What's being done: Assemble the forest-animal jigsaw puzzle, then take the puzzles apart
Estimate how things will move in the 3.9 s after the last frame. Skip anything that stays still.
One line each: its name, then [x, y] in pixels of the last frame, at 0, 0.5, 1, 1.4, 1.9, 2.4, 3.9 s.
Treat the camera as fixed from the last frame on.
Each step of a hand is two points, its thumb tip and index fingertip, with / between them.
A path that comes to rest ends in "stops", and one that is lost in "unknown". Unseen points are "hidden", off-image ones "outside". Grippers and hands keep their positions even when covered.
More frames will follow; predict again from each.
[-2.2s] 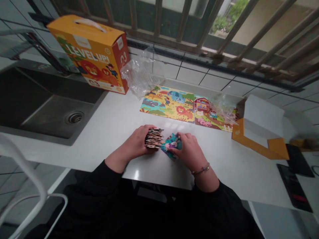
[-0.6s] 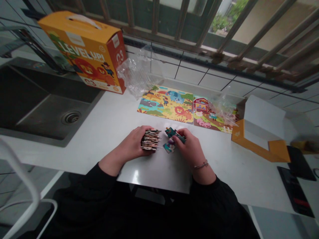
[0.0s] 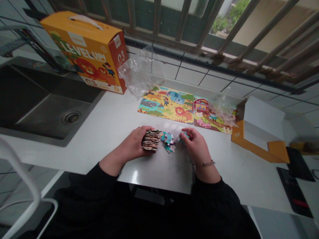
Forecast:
thick stack of puzzle pieces: [152, 140] [152, 140] [152, 139] [152, 142] [152, 145] [152, 141] [234, 132]
small bunch of teal puzzle pieces: [169, 141] [169, 139] [172, 138] [172, 148] [176, 134] hidden hidden
left hand: [154, 151]/[155, 131] [154, 151]/[155, 131] [154, 151]/[155, 131] [154, 153]/[155, 133] [154, 154]/[156, 136] [155, 154]/[153, 124] [165, 157]/[166, 138]
right hand: [180, 133]/[182, 131] [167, 140]/[169, 130] [171, 135]/[175, 136] [171, 150]/[174, 143] [170, 136]/[172, 130] [157, 135]/[151, 130] [221, 138]/[240, 125]

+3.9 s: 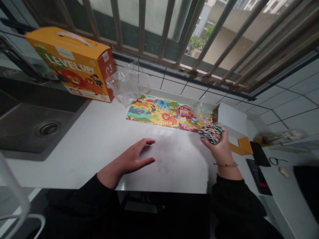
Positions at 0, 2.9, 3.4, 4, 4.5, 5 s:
thick stack of puzzle pieces: [211, 133] hidden hidden [225, 136] stops
forest-animal jigsaw puzzle: [154, 111] [154, 111] [154, 111] [153, 112] [153, 118] [152, 120]

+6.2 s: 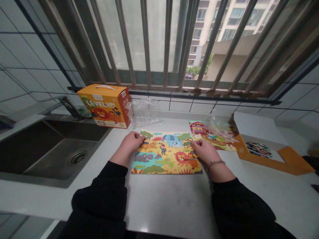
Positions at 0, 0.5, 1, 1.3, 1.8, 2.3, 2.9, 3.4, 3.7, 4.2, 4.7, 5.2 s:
forest-animal jigsaw puzzle: [166, 152] [168, 153] [167, 155] [167, 155] [167, 155] [168, 157] [168, 158] [168, 157] [168, 158] [168, 156] [158, 157] [162, 162]
bunch of yellow and green puzzle pieces: hidden hidden [188, 141] [188, 139] [188, 140] [182, 139] [178, 151] [178, 155] [176, 150] [188, 142] [178, 145] [187, 142]
left hand: [144, 137]/[140, 139] [145, 136]/[141, 134] [147, 137]/[145, 137] [146, 137]/[144, 135] [146, 138]/[143, 133] [172, 147]/[168, 150] [163, 143]/[161, 147] [162, 143]/[163, 143] [169, 149]/[172, 147] [150, 139]/[148, 136] [137, 136]/[135, 133] [142, 140]/[138, 139]
right hand: [192, 142]/[196, 149] [190, 141]/[192, 143] [185, 142]/[187, 144] [185, 139]/[187, 142] [188, 141]/[191, 144] [182, 139]/[182, 140] [177, 151]/[178, 148] [175, 161]/[183, 158] [173, 155]/[176, 146] [187, 141]/[191, 146] [179, 144]/[182, 148] [187, 142]/[191, 146]

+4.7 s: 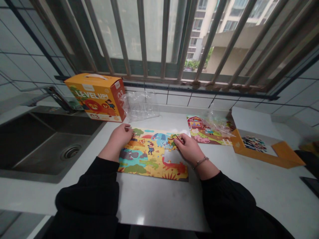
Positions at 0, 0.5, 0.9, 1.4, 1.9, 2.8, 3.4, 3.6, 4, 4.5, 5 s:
forest-animal jigsaw puzzle: [154, 152] [158, 157] [157, 158] [158, 159] [157, 157] [156, 158] [157, 161] stops
bunch of yellow and green puzzle pieces: [174, 139] [184, 137] [183, 137] [178, 139] [176, 138] [180, 136] [175, 137] [170, 140] [169, 140] [182, 134] [172, 146]
green treetop corner puzzle section: [137, 133] [141, 135] [141, 135] [140, 131] [140, 126] [140, 125] [146, 128] [158, 134] hidden hidden hidden
left hand: [133, 131]/[131, 128] [138, 135]/[134, 133] [141, 133]/[137, 133] [147, 134]/[143, 132] [148, 130]/[142, 131] [149, 128]/[143, 129] [156, 131]/[150, 133] [164, 134]/[162, 138] [162, 131]/[165, 142] [165, 157]/[161, 145] [164, 152]/[164, 147]
right hand: [176, 139]/[178, 142] [184, 137]/[188, 141] [184, 137]/[187, 137] [178, 141]/[179, 136] [177, 139]/[179, 135] [180, 134]/[183, 132] [176, 137]/[178, 133] [170, 140]/[173, 135] [171, 139]/[172, 133] [181, 132]/[183, 129] [171, 148]/[172, 141]

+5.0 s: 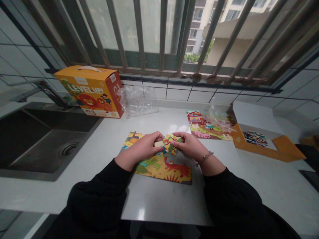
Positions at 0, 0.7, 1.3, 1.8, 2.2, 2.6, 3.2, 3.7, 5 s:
forest-animal jigsaw puzzle: [157, 159] [157, 159] [158, 158] [158, 158] [158, 158] [158, 158] [156, 161] [154, 160] [152, 163]
bunch of yellow and green puzzle pieces: [172, 141] [172, 140] [177, 132] [176, 135] [176, 137] [179, 137] [174, 149] [174, 146] [167, 141]
left hand: [163, 148]/[164, 143] [166, 138]/[170, 133] [155, 149]/[151, 140] [152, 140]/[160, 145] [161, 140]/[164, 136] [161, 172]/[165, 158] [159, 141]/[156, 139] [160, 140]/[158, 138] [170, 148]/[170, 144]
right hand: [170, 144]/[172, 137] [169, 142]/[173, 139] [175, 133]/[177, 133] [176, 134]/[173, 133] [175, 135]/[175, 134] [177, 133]/[178, 134] [170, 153]/[172, 145] [170, 152]/[174, 143] [172, 134]/[167, 132]

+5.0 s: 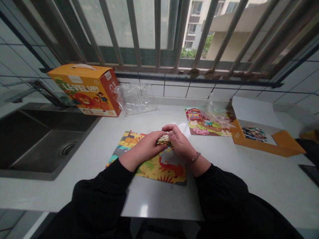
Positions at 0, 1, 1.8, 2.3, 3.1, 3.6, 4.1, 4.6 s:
forest-animal jigsaw puzzle: [150, 161] [151, 158] [150, 157] [155, 153] [154, 153] [156, 155] [157, 149] [155, 154]
bunch of yellow and green puzzle pieces: [164, 139] [171, 130] [170, 139] [175, 132] [181, 125] [172, 134] [179, 127] [178, 127]
left hand: [167, 145]/[168, 142] [161, 152]/[161, 136] [158, 142]/[156, 137] [154, 136]/[150, 132] [155, 132]/[151, 132] [160, 134]/[156, 133] [151, 123]/[149, 127] [159, 134]/[156, 131]
right hand: [168, 131]/[164, 130] [170, 134]/[171, 129] [167, 140]/[170, 136] [172, 129]/[177, 126] [182, 122]/[184, 120] [170, 132]/[173, 129] [180, 122]/[180, 123] [179, 123]/[183, 122]

